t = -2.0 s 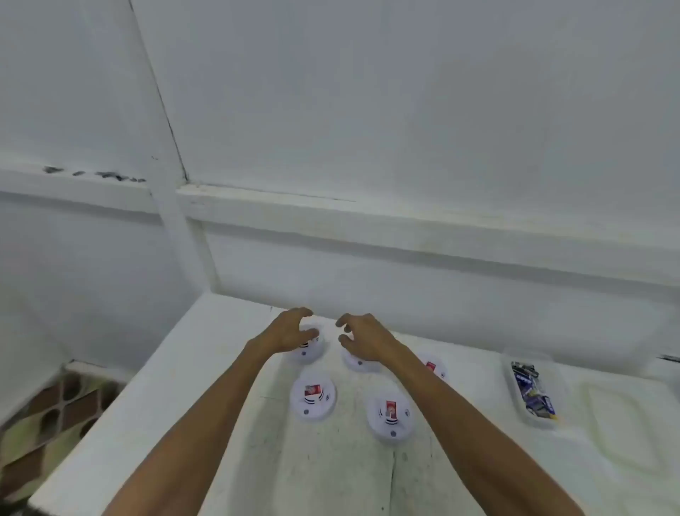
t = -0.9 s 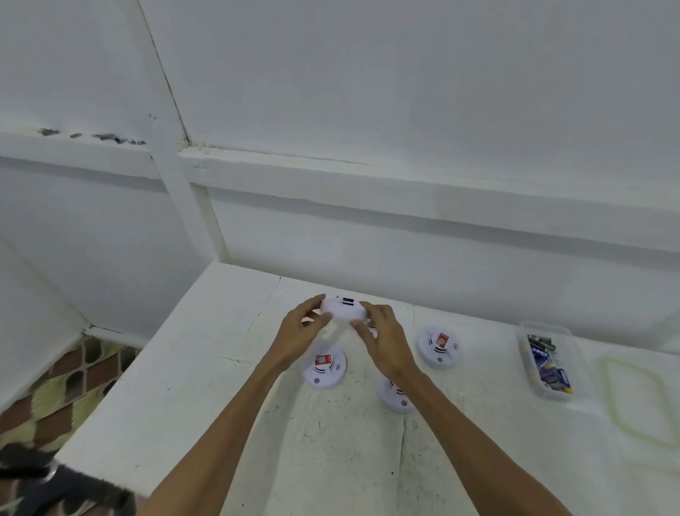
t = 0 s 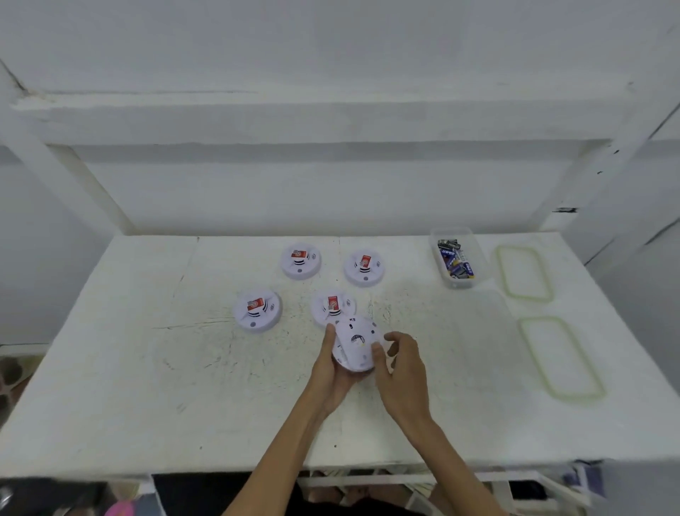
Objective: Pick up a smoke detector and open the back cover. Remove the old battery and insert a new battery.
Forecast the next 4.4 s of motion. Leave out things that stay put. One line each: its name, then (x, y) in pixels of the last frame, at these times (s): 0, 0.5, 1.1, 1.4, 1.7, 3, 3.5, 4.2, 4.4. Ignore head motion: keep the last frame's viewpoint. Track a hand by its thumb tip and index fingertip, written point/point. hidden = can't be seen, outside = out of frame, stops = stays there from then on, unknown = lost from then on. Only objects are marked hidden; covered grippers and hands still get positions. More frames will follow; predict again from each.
round white smoke detector: (356, 345) (373, 347) (370, 347) (368, 348) (369, 347) (379, 340) (384, 326) stops
white plastic back cover: (357, 342) (378, 345) (373, 343) (372, 343) (373, 342) (424, 341) (430, 334) stops
black AA battery: hidden hidden hidden hidden hidden (387, 326) (399, 325) stops
black AA battery: hidden hidden hidden hidden hidden (383, 332) (391, 325) stops
left hand: (333, 324)/(357, 327) (351, 336)/(375, 338) (348, 337)/(374, 337) (345, 338)/(373, 337) (346, 338)/(372, 338) (374, 338)/(371, 328) (379, 320)/(376, 307) (390, 325)/(382, 307) (386, 325)/(379, 306)
right hand: (377, 345)/(386, 339) (360, 360)/(388, 335) (358, 359)/(385, 335) (357, 362)/(383, 333) (360, 361)/(383, 334) (409, 333)/(409, 326) (403, 338)/(412, 325) (401, 329)/(405, 321) (402, 327)/(407, 325)

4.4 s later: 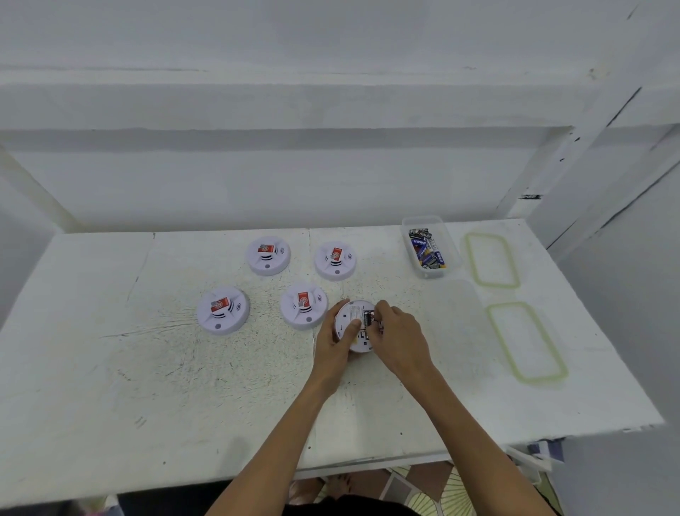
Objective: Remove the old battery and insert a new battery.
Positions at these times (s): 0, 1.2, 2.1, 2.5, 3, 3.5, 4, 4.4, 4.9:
round white smoke detector: (358, 326) (372, 325) (365, 326) stops
black AA battery: (373, 319) (387, 321) (439, 315) (435, 311) (435, 311) (435, 311) (435, 311) (435, 311) hidden
black AA battery: (367, 320) (380, 324) (372, 324) (373, 324) (373, 323) (371, 322) (370, 321) (369, 320) (436, 305)
right hand: (374, 321)/(379, 319) (386, 314)/(392, 308) (437, 307)/(438, 305) (448, 298)/(443, 294) (379, 336)/(379, 323) (365, 339)/(371, 321) (371, 337)/(366, 324) (374, 331)/(367, 313) (451, 287)/(437, 286)

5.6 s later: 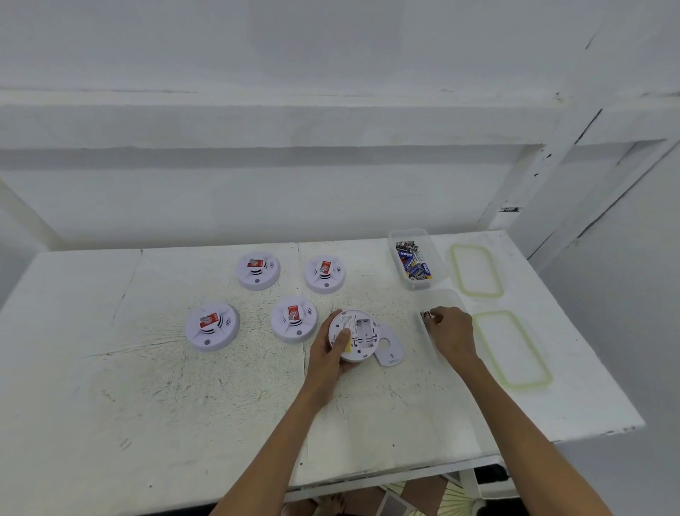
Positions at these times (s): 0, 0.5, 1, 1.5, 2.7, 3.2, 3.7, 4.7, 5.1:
blue and yellow AA battery: hidden hidden hidden hidden (401, 270) (399, 289) (373, 308) (365, 323) (365, 326)
right hand: (432, 319)/(432, 324) (441, 301)/(436, 299) (424, 267)/(416, 257) (414, 274)/(417, 278) (414, 272)/(394, 272) (400, 281)/(402, 278) (370, 305)/(381, 299) (365, 299)/(364, 304) (363, 308)/(362, 306)

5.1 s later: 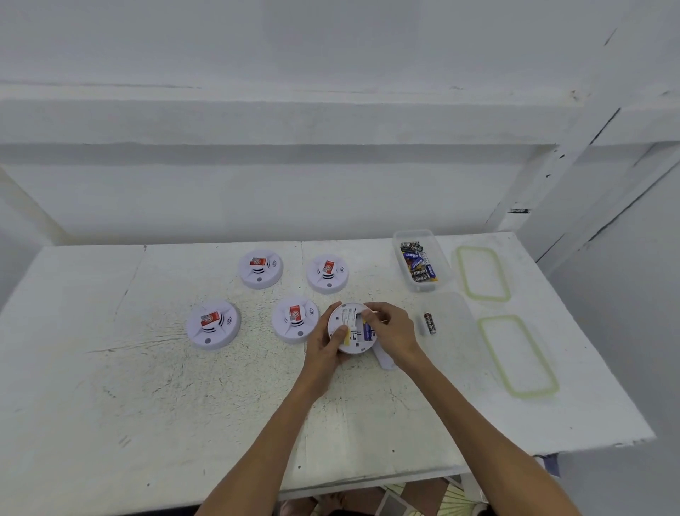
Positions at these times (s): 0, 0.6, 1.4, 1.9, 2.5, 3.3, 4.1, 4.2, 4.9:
blue and yellow AA battery: hidden hidden hidden (388, 295) (368, 316) (362, 324) stops
right hand: (365, 310)/(364, 307) (432, 265)/(423, 256) (429, 259)/(428, 248) (387, 286)/(382, 290) (368, 320)/(367, 315) (359, 335)/(373, 305) (357, 334)/(369, 317) (358, 329)/(368, 315) (386, 319)/(382, 318)

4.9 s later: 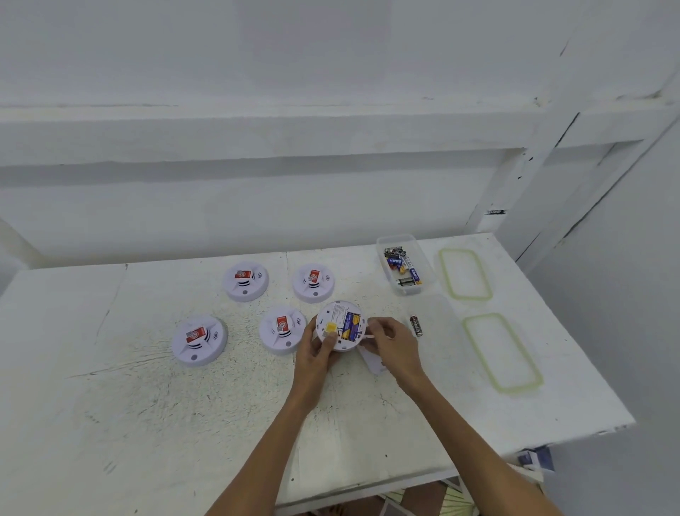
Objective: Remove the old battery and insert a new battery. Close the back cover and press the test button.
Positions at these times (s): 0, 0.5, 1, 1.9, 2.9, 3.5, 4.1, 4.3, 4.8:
white plastic back cover: (372, 359) (372, 359) (372, 359) (366, 364) (337, 331) stops
left hand: (334, 334)/(327, 317) (343, 340)/(330, 318) (339, 334)/(319, 311) (329, 335)/(327, 326) (321, 324)/(328, 313) (338, 336)/(327, 314) (325, 332)/(322, 316) stops
right hand: (373, 324)/(369, 324) (349, 336)/(358, 325) (377, 323)/(370, 319) (363, 355)/(374, 340) (348, 321)/(356, 310) (343, 325)/(345, 312) (334, 348)/(351, 316) (330, 360)/(352, 319) (338, 356)/(357, 328)

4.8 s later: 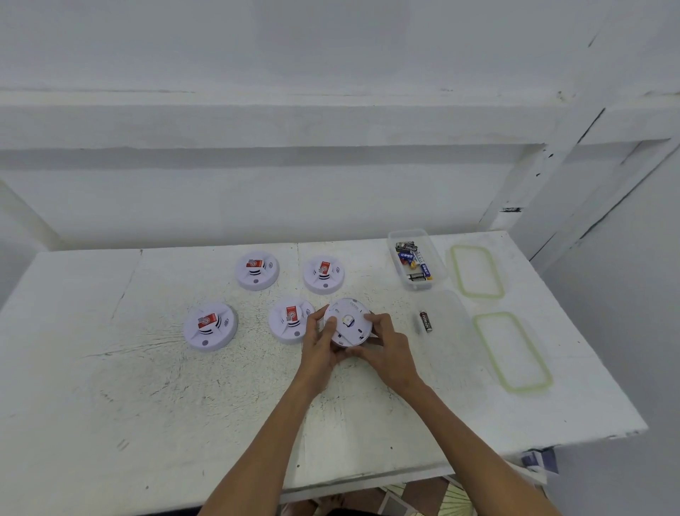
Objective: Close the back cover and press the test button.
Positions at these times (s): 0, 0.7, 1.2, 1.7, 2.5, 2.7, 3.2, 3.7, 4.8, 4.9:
round white smoke detector: (347, 323) (351, 323) (364, 313) (361, 333) (351, 323) stops
left hand: (333, 320)/(331, 310) (327, 318)/(339, 308) (346, 327)/(349, 321) (336, 326)/(349, 322) (357, 340)/(341, 313) (358, 340)/(334, 307) (357, 341)/(337, 308) (361, 340)/(340, 307) (340, 329)/(338, 307) (340, 329)/(338, 306)
right hand: (346, 348)/(366, 321) (350, 347)/(367, 317) (388, 306)/(377, 307) (367, 312)/(360, 316) (367, 320)/(359, 322) stops

